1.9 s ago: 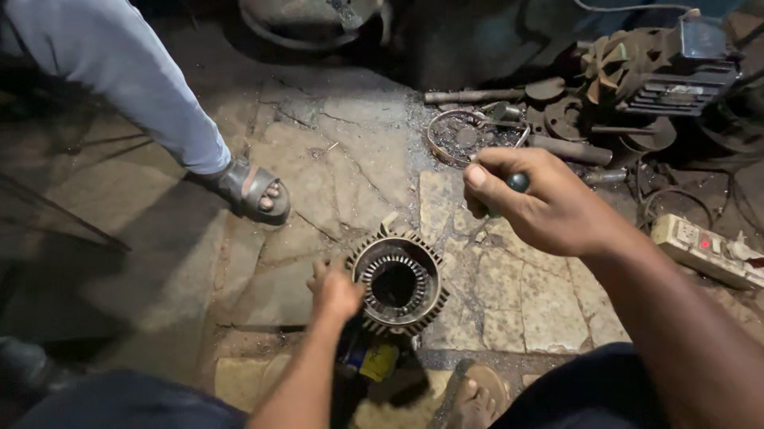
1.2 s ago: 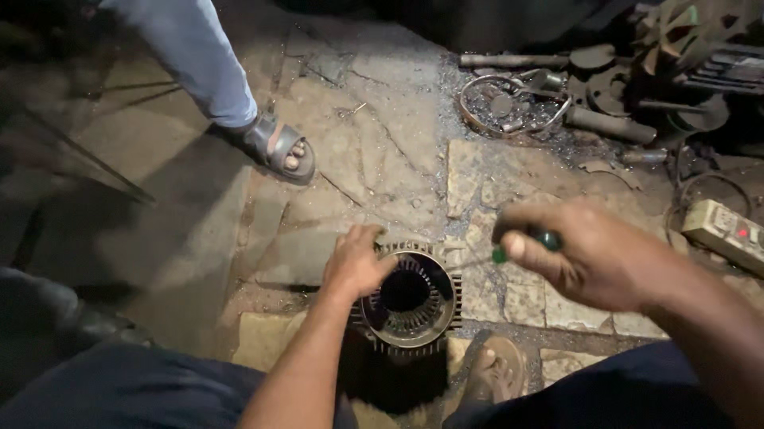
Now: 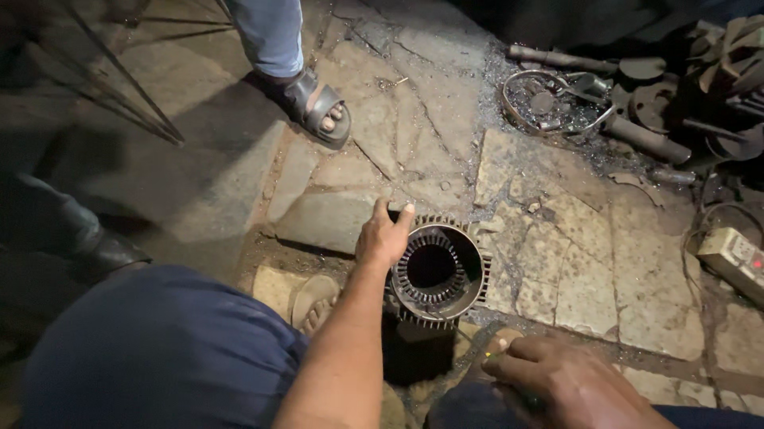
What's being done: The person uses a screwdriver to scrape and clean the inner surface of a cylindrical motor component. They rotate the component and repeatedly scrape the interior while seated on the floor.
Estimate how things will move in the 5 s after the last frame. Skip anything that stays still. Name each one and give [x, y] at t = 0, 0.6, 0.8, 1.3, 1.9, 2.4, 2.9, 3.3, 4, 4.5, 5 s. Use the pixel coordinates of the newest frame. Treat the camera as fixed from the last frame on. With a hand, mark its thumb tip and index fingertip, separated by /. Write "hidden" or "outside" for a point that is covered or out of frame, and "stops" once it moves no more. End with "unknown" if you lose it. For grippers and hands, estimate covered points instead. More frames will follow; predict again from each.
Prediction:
green-handled screwdriver: [487, 355] [477, 350] [455, 341] [426, 352] [416, 343] [452, 324] [446, 342] [476, 314] [452, 324] [425, 354] [420, 357]
right hand: [506, 394]/[492, 373] [487, 382]/[480, 372] [466, 377]/[467, 369] [425, 415]/[426, 404] [382, 408]/[399, 404] [424, 331]/[428, 320] [421, 366]/[421, 363] [454, 325]/[449, 321] [431, 335]/[438, 333] [417, 428]/[428, 422] [406, 424]/[413, 411]

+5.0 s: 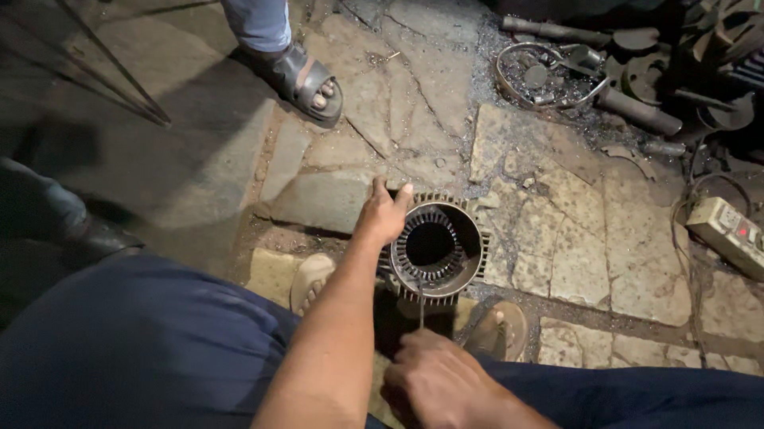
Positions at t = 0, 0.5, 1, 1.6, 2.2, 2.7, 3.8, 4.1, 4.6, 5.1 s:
green-handled screwdriver: [421, 330] [424, 318] [426, 314] [427, 317] [424, 317] [497, 262] [510, 243] [538, 249] [525, 239] [523, 238]
right hand: [409, 395]/[416, 383] [402, 368]/[415, 365] [401, 381]/[421, 374] [395, 330]/[416, 339] [386, 383]/[412, 379] [483, 269]/[484, 293] [512, 250]/[512, 249] [549, 267]/[539, 246] [529, 252]/[536, 245] [526, 247]/[529, 241]

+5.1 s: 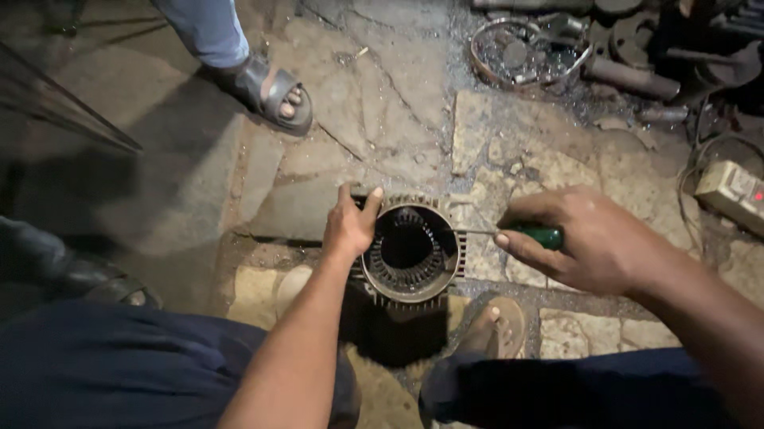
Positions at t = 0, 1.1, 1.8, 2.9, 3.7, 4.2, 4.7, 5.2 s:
finned cylindrical motor stator housing: [408, 250] [404, 225] [414, 226] stops
green-handled screwdriver: [492, 232] [495, 222] [502, 230] [499, 244] [500, 242] [512, 251] [523, 202] [499, 195]
left hand: [380, 191]/[349, 184] [389, 179]/[363, 174] [401, 175]/[378, 167] [391, 178]/[373, 170] [391, 176]/[370, 167] [388, 172]/[370, 167] [379, 167]/[362, 159] [391, 176]/[368, 169]
right hand: [494, 243]/[501, 234] [500, 241]/[510, 231] [513, 243]/[509, 235] [506, 253]/[505, 250] [508, 253]/[499, 245] [529, 273]/[513, 255] [535, 218]/[529, 203] [506, 204]/[507, 190]

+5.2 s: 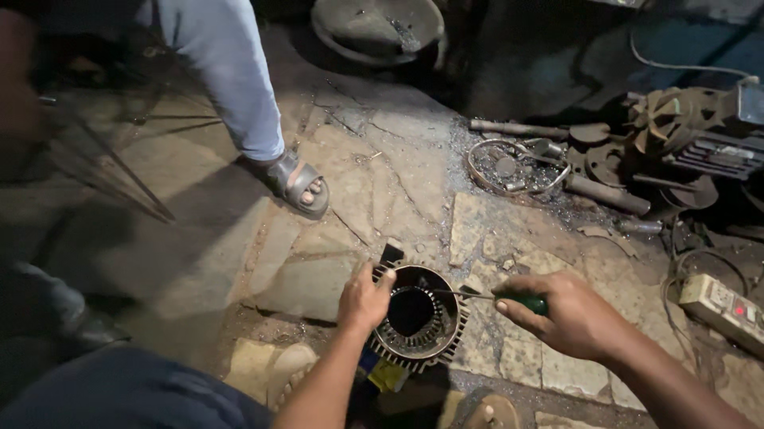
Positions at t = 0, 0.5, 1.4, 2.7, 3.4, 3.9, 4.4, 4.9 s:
finned cylindrical motor stator housing: [414, 313] [416, 314] [414, 344] stops
green-handled screwdriver: [487, 297] [522, 287] [528, 319] [520, 330] [515, 329] [514, 336] [512, 339] [505, 339]
left hand: [393, 268]/[373, 259] [382, 289]/[376, 261] [395, 301]/[408, 278] [395, 308]/[400, 280] stops
right hand: [493, 306]/[495, 292] [551, 271]/[539, 273] [553, 333]/[546, 321] [543, 338]/[533, 327] [534, 339]/[523, 331] [539, 354]/[523, 344] [539, 366]/[515, 351] [534, 354]/[509, 355]

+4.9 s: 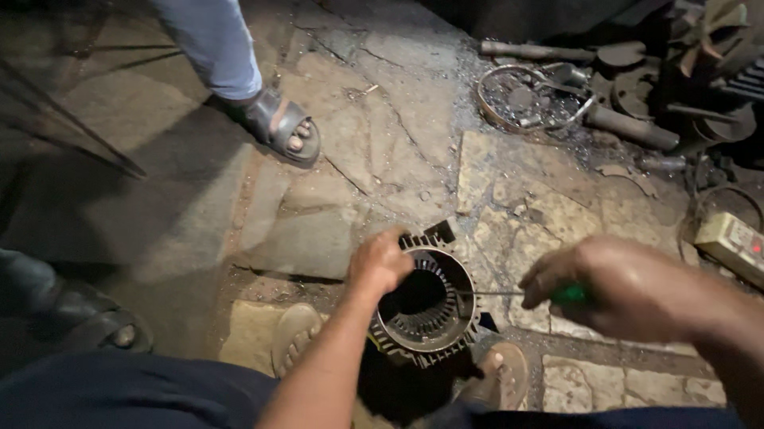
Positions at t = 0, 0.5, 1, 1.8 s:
green-handled screwdriver: [525, 293] [551, 268] [550, 273] [538, 278]
left hand: [402, 258]/[402, 228] [404, 254]/[406, 228] [402, 256]/[404, 227] [412, 225]/[400, 222]
right hand: [558, 309]/[530, 309] [589, 273]/[566, 261] [591, 285]/[565, 274] [575, 295]/[545, 288]

